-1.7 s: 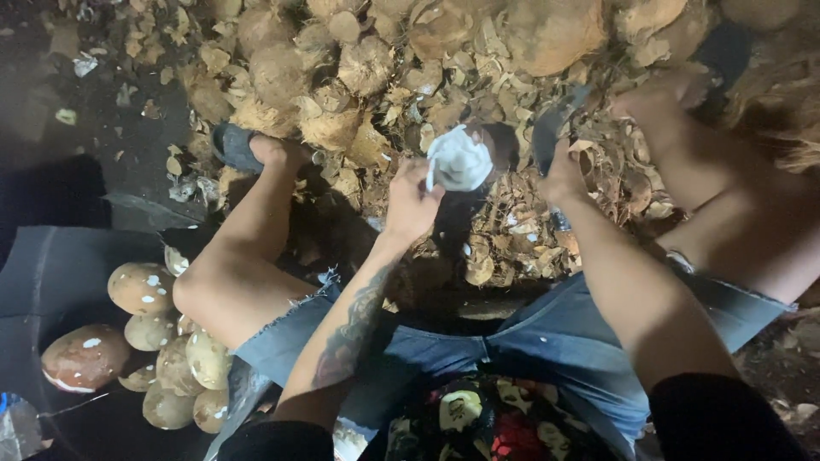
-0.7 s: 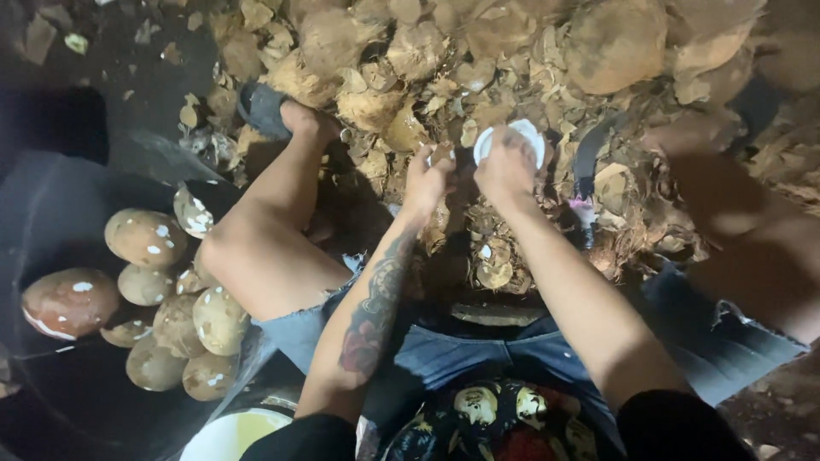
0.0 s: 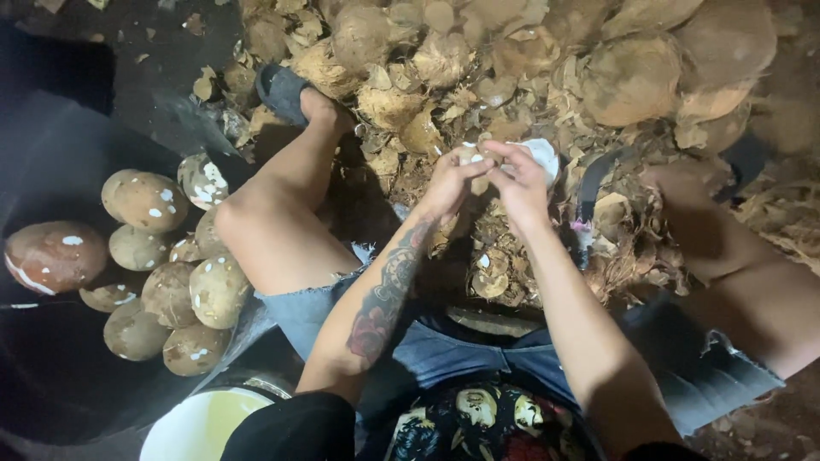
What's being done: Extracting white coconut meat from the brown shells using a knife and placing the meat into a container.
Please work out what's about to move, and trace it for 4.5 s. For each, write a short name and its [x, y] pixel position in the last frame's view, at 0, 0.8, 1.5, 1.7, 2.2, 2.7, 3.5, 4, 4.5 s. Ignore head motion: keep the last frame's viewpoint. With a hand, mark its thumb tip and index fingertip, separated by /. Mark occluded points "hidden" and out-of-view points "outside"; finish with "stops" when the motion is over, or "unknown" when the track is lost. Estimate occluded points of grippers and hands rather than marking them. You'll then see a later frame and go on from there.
curved machete knife: [587, 199] [587, 199] [587, 199] [587, 199] [587, 199] [587, 199] [587, 199] [520, 177] [569, 179]
broken coconut with white meat: [533, 161] [533, 161] [533, 161] [533, 161] [533, 161] [533, 161] [421, 155] [374, 160] [432, 184]
small coconut meat fragment: [475, 161] [194, 168] [190, 171] [190, 152] [261, 158] hidden hidden hidden hidden
left hand: [494, 155]/[483, 154] [146, 216]/[146, 208] [131, 238]/[139, 232] [131, 224]/[137, 217] [205, 220]/[201, 218] [184, 187]/[167, 177] [418, 138]/[419, 125] [387, 165]/[378, 161] [402, 158]/[417, 171]
right hand: [489, 170]/[489, 139] [218, 184]/[198, 156] [213, 173]/[199, 159] [218, 154]/[198, 137] [270, 140]/[262, 129] [503, 53]/[497, 43] [452, 159]/[460, 118] [518, 207]/[540, 181] [530, 222]/[535, 219]

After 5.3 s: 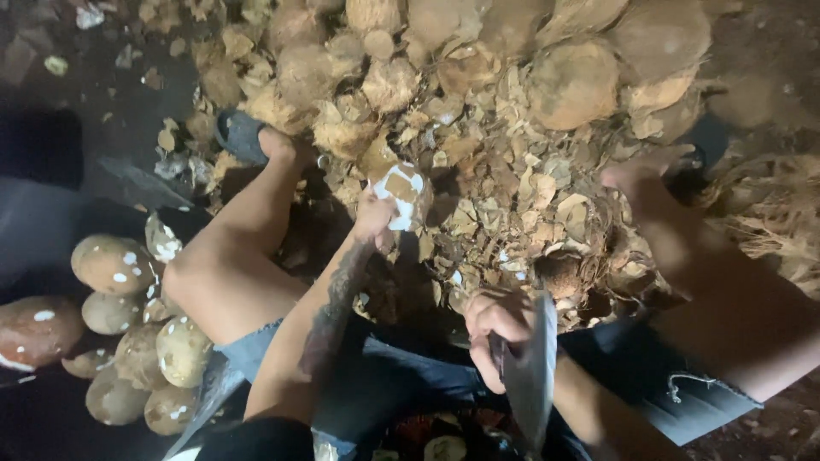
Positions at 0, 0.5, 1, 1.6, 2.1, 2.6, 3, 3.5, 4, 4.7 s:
curved machete knife: [530, 359] [503, 351] [486, 239] [462, 242] [467, 271] [454, 250] [461, 267] [515, 342] [478, 254] [460, 246]
broken coconut with white meat: [401, 196] [403, 195] [414, 195] [410, 198] [407, 201] [413, 207] [418, 203] [413, 204] [426, 200] [425, 202]
left hand: [397, 214]/[389, 185] [394, 191]/[388, 183] [411, 192]/[405, 176] [411, 195]/[401, 180] [411, 198]/[404, 177] [413, 195]/[406, 184] [416, 205]/[416, 184] [409, 209]/[414, 186] [420, 198]/[411, 175] [409, 208]/[412, 180]
right hand: [466, 329]/[477, 330] [457, 323]/[467, 327] [465, 299]/[465, 298] [458, 299]/[464, 300] [456, 294]/[457, 301] [453, 292]/[456, 293] [458, 322]/[462, 328] [470, 324]/[478, 328] [461, 311]/[467, 305] [457, 301]/[460, 299]

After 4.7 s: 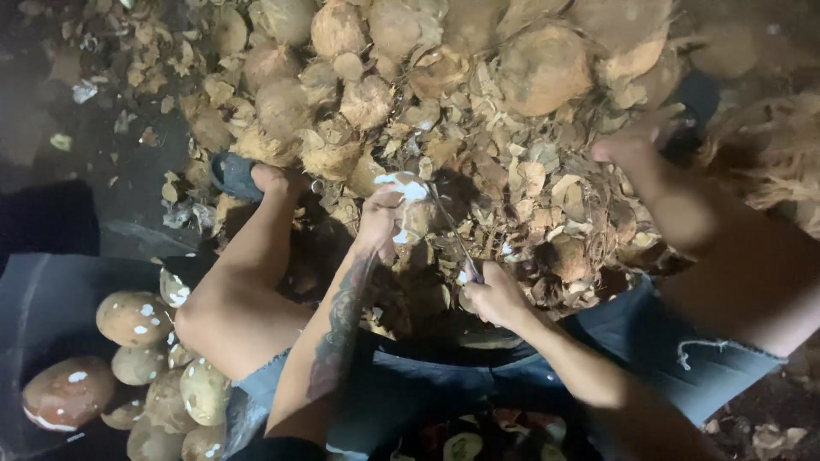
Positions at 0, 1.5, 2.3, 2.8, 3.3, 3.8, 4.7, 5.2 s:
curved machete knife: [459, 241] [445, 258] [561, 377] [457, 259] [549, 315] [478, 263] [502, 233] [495, 224]
broken coconut with white meat: [410, 205] [392, 212] [394, 210] [398, 204] [396, 204] [396, 222] [410, 226] [442, 234]
left hand: [402, 211]/[401, 184] [406, 195]/[401, 183] [399, 188]/[397, 179] [402, 192]/[408, 181] [396, 195]/[409, 190] [399, 207]/[402, 180] [423, 207]/[420, 182] [422, 198]/[416, 189]
right hand: [463, 296]/[467, 294] [455, 312]/[461, 312] [482, 332]/[487, 328] [450, 311]/[458, 316] [474, 363]/[488, 371] [471, 323]/[476, 325] [460, 267]/[458, 232] [472, 239]/[469, 239]

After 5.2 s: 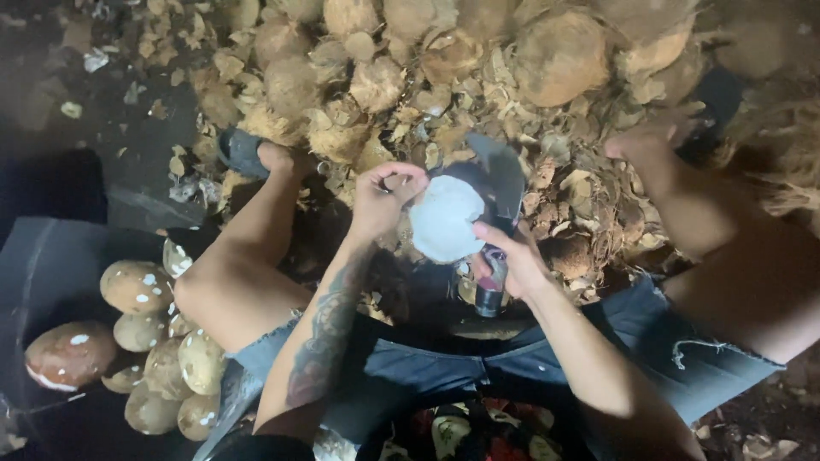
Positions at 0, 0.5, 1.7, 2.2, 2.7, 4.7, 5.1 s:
curved machete knife: [500, 211] [550, 197] [537, 296] [467, 242] [602, 354] [488, 237] [557, 267]
broken coconut with white meat: [446, 219] [496, 186] [405, 192] [404, 188] [394, 193] [402, 198] [414, 206]
left hand: [428, 183]/[422, 173] [447, 178]/[442, 167] [405, 188]/[401, 180] [399, 181]/[392, 154] [391, 181]/[389, 177] [410, 198]/[408, 157] [409, 205]/[420, 188]
right hand: [476, 225]/[473, 225] [528, 189]/[518, 189] [476, 298]/[480, 310] [464, 294]/[464, 292] [473, 317]/[479, 321] [482, 288]/[480, 289] [505, 331]/[505, 323]

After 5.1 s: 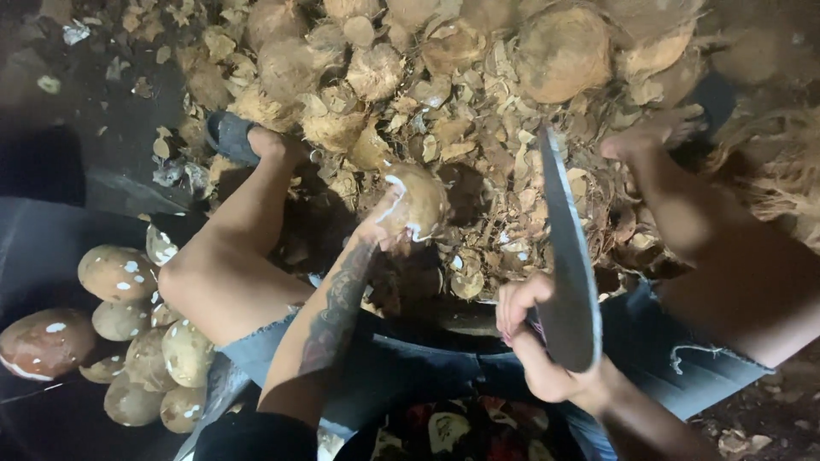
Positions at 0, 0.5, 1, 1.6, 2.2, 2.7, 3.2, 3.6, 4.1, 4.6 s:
curved machete knife: [569, 269] [462, 245] [519, 318] [465, 234] [452, 234] [596, 342] [549, 282] [452, 241] [488, 261] [463, 231]
broken coconut with white meat: [414, 201] [400, 201] [405, 197] [409, 198] [395, 197] stops
left hand: [410, 199]/[421, 183] [408, 195]/[413, 183] [391, 175]/[392, 185] [394, 166]/[398, 175] [404, 182]/[414, 173] [411, 196]/[410, 163] [402, 202]/[402, 163] [397, 203]/[399, 159] [400, 211]/[403, 158] [406, 196]/[415, 177]
right hand: [512, 331]/[515, 324] [470, 288]/[473, 298] [475, 308]/[489, 311] [463, 270]/[473, 278] [467, 279]/[467, 270] [493, 335]/[492, 307] [491, 310]/[490, 315] [460, 288]/[463, 285] [473, 320]/[472, 315] [475, 285]/[478, 288]

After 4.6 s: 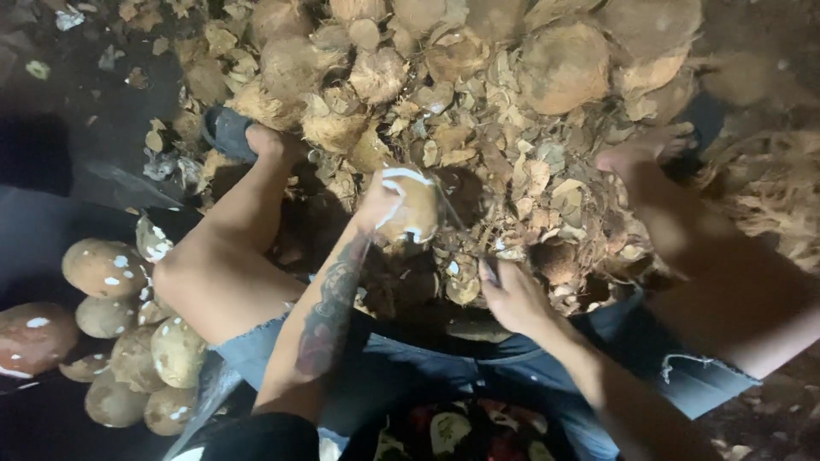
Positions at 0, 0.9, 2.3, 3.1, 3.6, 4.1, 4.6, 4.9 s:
curved machete knife: [469, 241] [464, 244] [517, 207] [503, 201] [566, 175] [551, 177] [518, 184] [553, 183]
broken coconut with white meat: [406, 205] [421, 195] [437, 194] [465, 212] [529, 175] [513, 182] [477, 204] [435, 180]
left hand: [412, 203]/[422, 185] [417, 165]/[424, 177] [449, 195]/[441, 187] [465, 219]/[466, 185] [457, 205]/[454, 188] [457, 225]/[464, 176] [487, 194]/[486, 175] [431, 181]/[428, 151]
right hand: [480, 295]/[483, 298] [476, 291]/[480, 260] [485, 230]/[485, 234] [497, 215]/[502, 230] [544, 187]/[536, 201] [530, 191]/[525, 205] [501, 202]/[497, 213] [520, 203]/[511, 202]

